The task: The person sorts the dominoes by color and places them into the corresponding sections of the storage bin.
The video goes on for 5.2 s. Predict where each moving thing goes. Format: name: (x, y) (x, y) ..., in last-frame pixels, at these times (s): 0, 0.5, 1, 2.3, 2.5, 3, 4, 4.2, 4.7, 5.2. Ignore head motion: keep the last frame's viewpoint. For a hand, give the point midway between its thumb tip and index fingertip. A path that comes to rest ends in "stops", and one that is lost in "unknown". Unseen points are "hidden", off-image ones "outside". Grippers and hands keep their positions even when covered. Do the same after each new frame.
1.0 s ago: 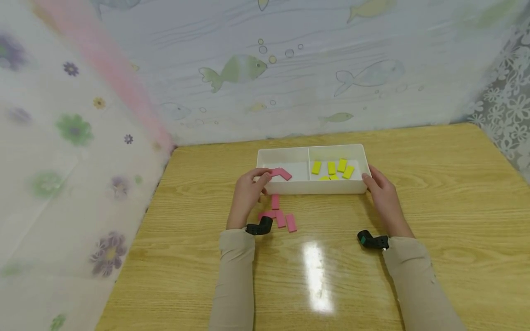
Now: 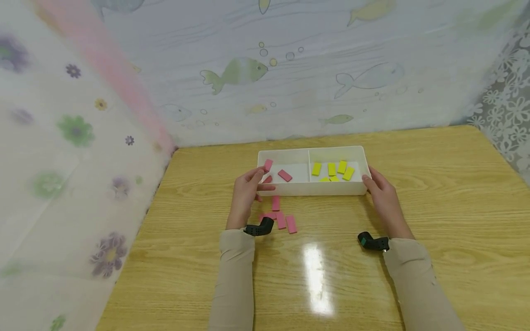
pink domino: (291, 224) (291, 224) (291, 224) (291, 224) (291, 224) (291, 224) (295, 225) (295, 228) (305, 227) (307, 226)
left hand: (262, 168) (260, 168) (261, 169) (277, 189) (281, 191) (296, 203) (302, 203) (306, 208) (310, 215) (308, 218)

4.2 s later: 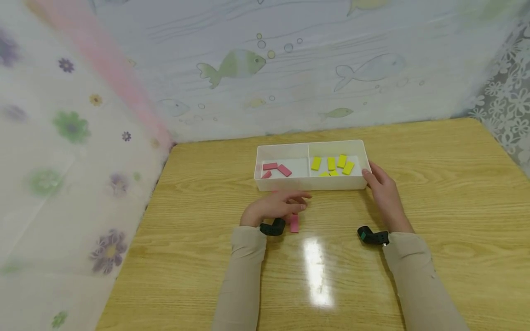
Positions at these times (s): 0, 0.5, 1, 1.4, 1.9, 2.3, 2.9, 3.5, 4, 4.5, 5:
pink domino: (294, 223) (305, 222) (306, 221) (307, 223) (306, 222) (305, 221) (306, 209) (301, 193) (301, 181) (298, 168) (292, 159)
left hand: (305, 203) (309, 210) (308, 213) (311, 209) (308, 215) (306, 212) (301, 204) (295, 188) (294, 179) (291, 172) (289, 166)

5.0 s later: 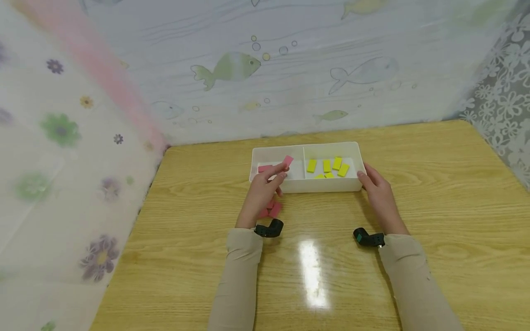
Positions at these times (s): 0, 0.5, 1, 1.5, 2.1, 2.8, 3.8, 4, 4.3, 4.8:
left hand: (284, 169) (286, 170) (288, 169) (291, 170) (290, 172) (282, 173) (269, 184) (271, 190) (269, 191) (274, 201)

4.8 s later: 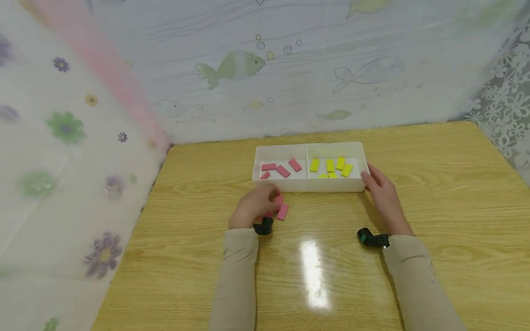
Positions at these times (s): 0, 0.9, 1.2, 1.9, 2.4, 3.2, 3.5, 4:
pink domino: (278, 200) (274, 202) (274, 201) (274, 200) (273, 198) (275, 194) (274, 191) (272, 187)

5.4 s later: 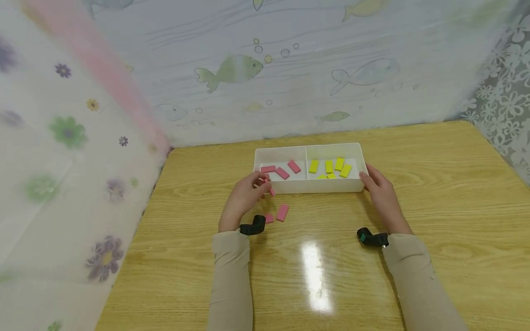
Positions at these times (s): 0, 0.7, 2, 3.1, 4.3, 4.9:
pink domino: (271, 189) (271, 187) (274, 178) (281, 175) (287, 177) (286, 177)
left hand: (268, 183) (267, 182) (268, 175) (277, 176) (284, 179) (284, 180)

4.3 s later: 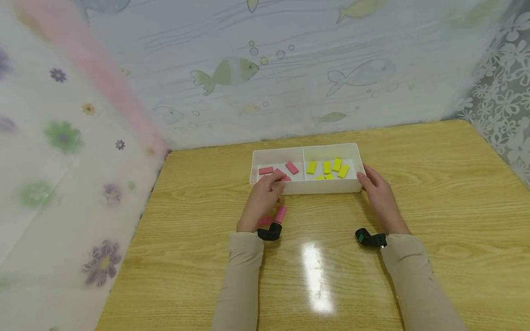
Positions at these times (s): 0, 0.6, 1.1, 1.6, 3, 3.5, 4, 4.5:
left hand: (282, 181) (281, 181) (280, 180) (281, 181) (281, 184) (277, 205) (273, 206) (271, 211)

